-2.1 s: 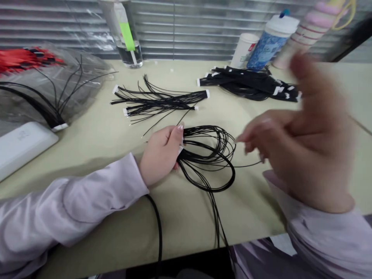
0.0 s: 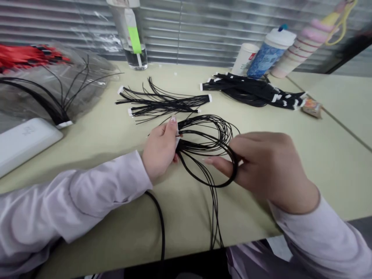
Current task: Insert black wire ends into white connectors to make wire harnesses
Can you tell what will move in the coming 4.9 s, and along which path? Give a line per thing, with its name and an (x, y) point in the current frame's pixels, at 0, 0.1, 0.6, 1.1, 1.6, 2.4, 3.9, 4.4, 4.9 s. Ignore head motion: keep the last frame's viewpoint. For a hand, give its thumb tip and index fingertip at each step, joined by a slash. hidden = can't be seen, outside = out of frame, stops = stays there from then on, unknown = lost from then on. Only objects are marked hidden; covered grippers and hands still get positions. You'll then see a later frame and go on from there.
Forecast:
black wire harness with white connectors: (206, 147) (207, 147) (206, 148) (206, 141) (206, 145) (208, 144) (209, 144) (209, 159) (207, 165)
left hand: (177, 117)/(178, 139) (176, 117)/(178, 139) (178, 117)/(177, 138) (177, 116)/(177, 134) (175, 116)/(177, 138) (176, 118)/(178, 138) (178, 117)/(178, 139) (185, 123)/(180, 147) (189, 131)/(183, 153)
right hand: (210, 160)/(245, 165) (209, 164)/(237, 175) (214, 163)/(219, 171) (216, 161)/(220, 166) (207, 170)/(211, 173) unknown

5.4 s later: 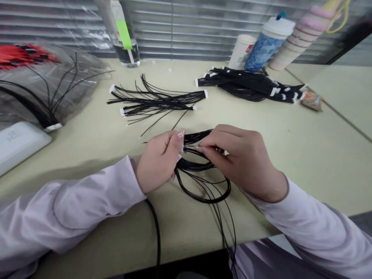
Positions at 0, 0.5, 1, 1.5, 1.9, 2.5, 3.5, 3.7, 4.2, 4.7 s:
black wire harness with white connectors: (201, 166) (200, 168) (206, 155) (203, 148) (205, 148) (204, 158) (202, 163) stops
left hand: (183, 132)/(178, 156) (186, 131)/(180, 155) (179, 120)/(177, 144) (170, 117)/(174, 139) (172, 117)/(174, 140) (182, 126)/(177, 149) (184, 129)/(179, 151) stops
right hand: (205, 146)/(202, 152) (207, 148)/(204, 157) (210, 149)/(225, 142) (207, 163)/(216, 173) (208, 157)/(217, 165) (241, 128)/(233, 105) (207, 141)/(212, 151) (208, 140)/(212, 152) (208, 144)/(211, 153) (202, 145)/(204, 153)

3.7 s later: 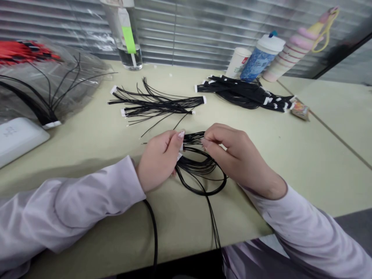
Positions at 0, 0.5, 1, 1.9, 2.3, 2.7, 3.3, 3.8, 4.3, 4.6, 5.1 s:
black wire harness with white connectors: (200, 164) (200, 165) (199, 166) (200, 159) (202, 155) (200, 152) (201, 146) (201, 147) (202, 147) (201, 160) (201, 166)
left hand: (184, 131)/(178, 152) (184, 131)/(177, 152) (185, 132)/(179, 153) (179, 125)/(173, 147) (176, 120)/(174, 143) (174, 120)/(174, 142) (168, 117)/(171, 139) (168, 116)/(172, 137) (174, 120)/(173, 142) (181, 126)/(175, 149) (182, 129)/(176, 154)
right hand: (206, 143)/(210, 153) (206, 146)/(208, 155) (200, 147)/(202, 154) (212, 148)/(213, 151) (220, 150)/(215, 150) (219, 136)/(215, 146) (206, 151)/(236, 157) (198, 165)/(215, 177) (250, 143)/(232, 147) (214, 137)/(208, 133) (210, 148)/(212, 156)

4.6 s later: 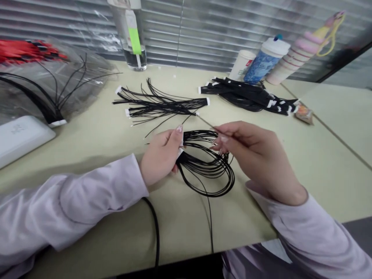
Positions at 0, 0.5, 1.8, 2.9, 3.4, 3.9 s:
black wire harness with white connectors: (205, 162) (205, 168) (202, 172) (195, 137) (203, 153) (203, 168)
left hand: (186, 127)/(179, 150) (187, 130)/(180, 155) (191, 136)/(183, 158) (166, 116)/(169, 129) (180, 125)/(177, 146) (188, 135)/(182, 156)
right hand: (219, 139)/(213, 135) (215, 150)/(217, 158) (206, 154)/(203, 160) (228, 156)/(229, 162) unknown

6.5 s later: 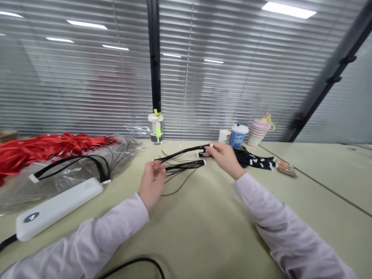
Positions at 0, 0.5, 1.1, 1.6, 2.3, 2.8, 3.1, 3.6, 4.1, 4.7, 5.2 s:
black wire harness with white connectors: (183, 152) (202, 150) (226, 188) (190, 214) (204, 213) (185, 191) (194, 176) (224, 185) (220, 183) (209, 197) (197, 220)
left hand: (166, 171)/(161, 166) (176, 169)/(174, 172) (197, 150)/(198, 152) (201, 159)/(198, 162) (194, 151)/(191, 154) (182, 139)/(188, 137) (193, 154)/(192, 157) (201, 174)/(199, 175) (188, 174)/(185, 170) (179, 178)/(179, 188) (177, 179)/(178, 194)
right hand: (204, 149)/(205, 154) (236, 129)/(239, 136) (224, 129)/(223, 131) (198, 162)/(198, 156) (196, 164)/(197, 160) (210, 161)/(211, 157) (248, 126)/(248, 129) (273, 111)/(269, 119) (265, 158)/(249, 139) (239, 145)/(237, 150) (192, 181)/(203, 192)

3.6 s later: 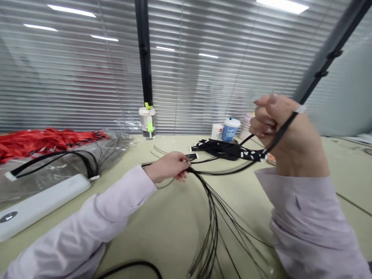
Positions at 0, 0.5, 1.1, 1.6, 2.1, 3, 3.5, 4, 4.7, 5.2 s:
black wire harness with white connectors: (212, 174) (210, 173) (200, 186) (188, 212) (194, 226) (194, 218) (184, 196) (193, 210) (195, 210) (196, 212)
left hand: (192, 166)/(190, 167) (179, 167)/(176, 163) (170, 171)/(169, 180) (168, 172)/(169, 187) (169, 227)/(162, 231) (178, 175)/(176, 194) (170, 174)/(171, 184) (174, 178)/(174, 189) (177, 178)/(175, 191) (178, 179)/(175, 193)
right hand: (262, 97)/(257, 107) (253, 147)/(238, 129) (228, 135)/(226, 139) (183, 173)/(193, 183) (190, 176)/(186, 179) (186, 188)/(181, 183) (202, 203)/(216, 214) (182, 199)/(188, 209) (185, 200)/(187, 206) unknown

